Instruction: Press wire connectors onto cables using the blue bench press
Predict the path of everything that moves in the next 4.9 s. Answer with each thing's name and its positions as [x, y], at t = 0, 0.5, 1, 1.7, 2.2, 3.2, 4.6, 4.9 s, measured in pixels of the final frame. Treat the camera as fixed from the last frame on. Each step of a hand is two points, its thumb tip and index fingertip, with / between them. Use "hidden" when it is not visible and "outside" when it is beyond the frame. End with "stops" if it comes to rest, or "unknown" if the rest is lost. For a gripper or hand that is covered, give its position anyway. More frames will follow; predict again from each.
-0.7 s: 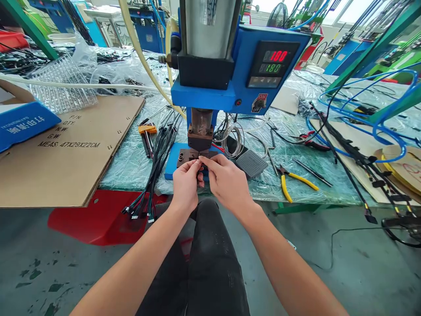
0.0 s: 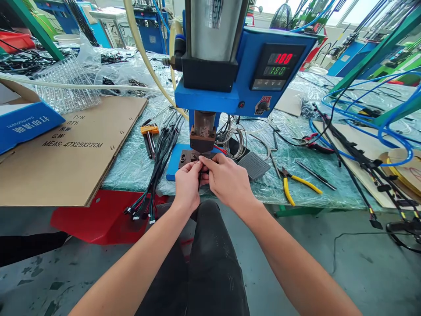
right hand: [211, 168]/[201, 157] [211, 170]/[201, 158] [211, 169]/[201, 158] [214, 168]/[207, 156] [249, 167]/[250, 154] [203, 169]/[200, 156] stops

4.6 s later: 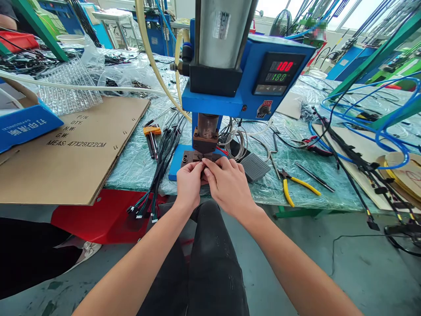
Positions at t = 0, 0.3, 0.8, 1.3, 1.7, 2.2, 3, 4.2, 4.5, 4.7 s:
right hand: [209, 170]/[204, 159] [208, 168]/[204, 158] [207, 167]/[203, 157] [208, 168]/[203, 157] [208, 168]/[203, 158] [211, 170]/[206, 157] [250, 168]/[253, 160] [248, 170]/[252, 160] [247, 173]/[253, 160] [247, 174]/[254, 159]

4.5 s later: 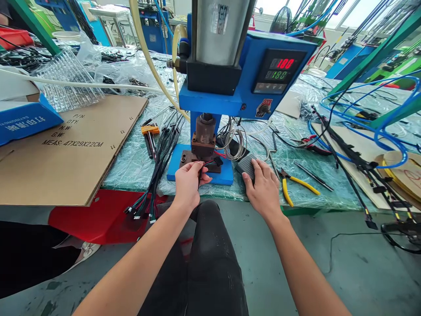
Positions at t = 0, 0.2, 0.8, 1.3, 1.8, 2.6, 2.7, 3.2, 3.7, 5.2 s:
right hand: [247, 172]/[253, 160] [246, 174]/[253, 159] [245, 174]/[253, 159] [223, 178]/[216, 168] [211, 169]/[204, 158] [209, 169]/[202, 157] [209, 169]/[202, 157] [209, 168]/[201, 157] [208, 169]/[202, 159] [256, 170]/[260, 160]

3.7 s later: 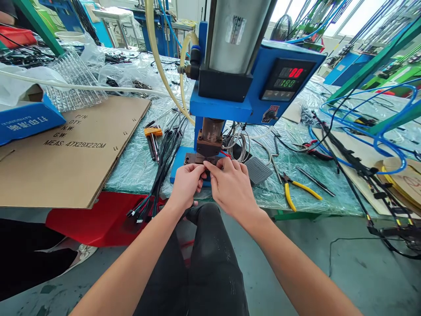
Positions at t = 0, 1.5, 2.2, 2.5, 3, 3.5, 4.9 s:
black sleeved cable with colored wires: [205, 169] [209, 169] [210, 169] [211, 170] [211, 169] [210, 169] [209, 207]
left hand: [207, 166]/[205, 174] [207, 165]/[205, 172] [208, 166]/[205, 173] [208, 166]/[205, 173] [208, 165]/[204, 173] [208, 165]/[204, 173] [207, 200]/[205, 206]
right hand: [213, 173]/[206, 162] [259, 174]/[263, 164] [256, 174]/[260, 166] [256, 175]/[261, 166] [255, 175]/[261, 166] [255, 180]/[263, 166] [261, 186]/[265, 172]

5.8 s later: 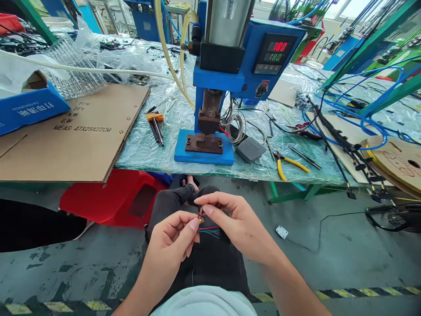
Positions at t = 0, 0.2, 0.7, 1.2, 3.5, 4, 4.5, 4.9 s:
black sleeved cable with colored wires: [203, 223] [203, 220] [201, 210] [205, 212] [68, 137] stops
black sleeved cable with colored wires: hidden hidden hidden hidden [347, 139] [351, 130] [378, 199] [245, 222]
left hand: [200, 218]/[199, 224] [199, 219]/[205, 218] [198, 214]/[201, 212] [203, 221]/[208, 215] unknown
right hand: [205, 204]/[194, 202] [207, 202]/[197, 201] [221, 190]/[208, 186] [219, 190]/[211, 180] [351, 150]/[350, 149] [338, 128]/[344, 125] [392, 195]/[386, 189] [251, 221]/[248, 219]

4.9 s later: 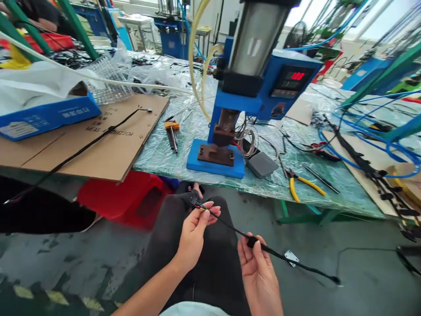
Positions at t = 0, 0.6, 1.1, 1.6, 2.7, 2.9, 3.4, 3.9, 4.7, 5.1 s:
black sleeved cable with colored wires: [252, 241] [108, 208] [176, 197] [208, 243] [207, 242] [206, 242] [269, 245] [347, 300] [215, 225] [211, 223]
left hand: [209, 209]/[213, 202] [99, 191]/[100, 189] [175, 205]/[175, 210] [217, 228]/[214, 239] [209, 227]/[211, 242] [209, 227]/[211, 243] [256, 241]/[256, 282] [311, 285]/[351, 300] [214, 228]/[215, 232] [208, 219]/[210, 230]
right hand: [258, 240]/[254, 237] [233, 240]/[224, 243] [221, 235]/[213, 240] [222, 221]/[217, 218] [220, 214]/[216, 223] [226, 211]/[216, 218] [290, 234]/[264, 211] outside [225, 213]/[222, 208] [224, 212]/[215, 209]

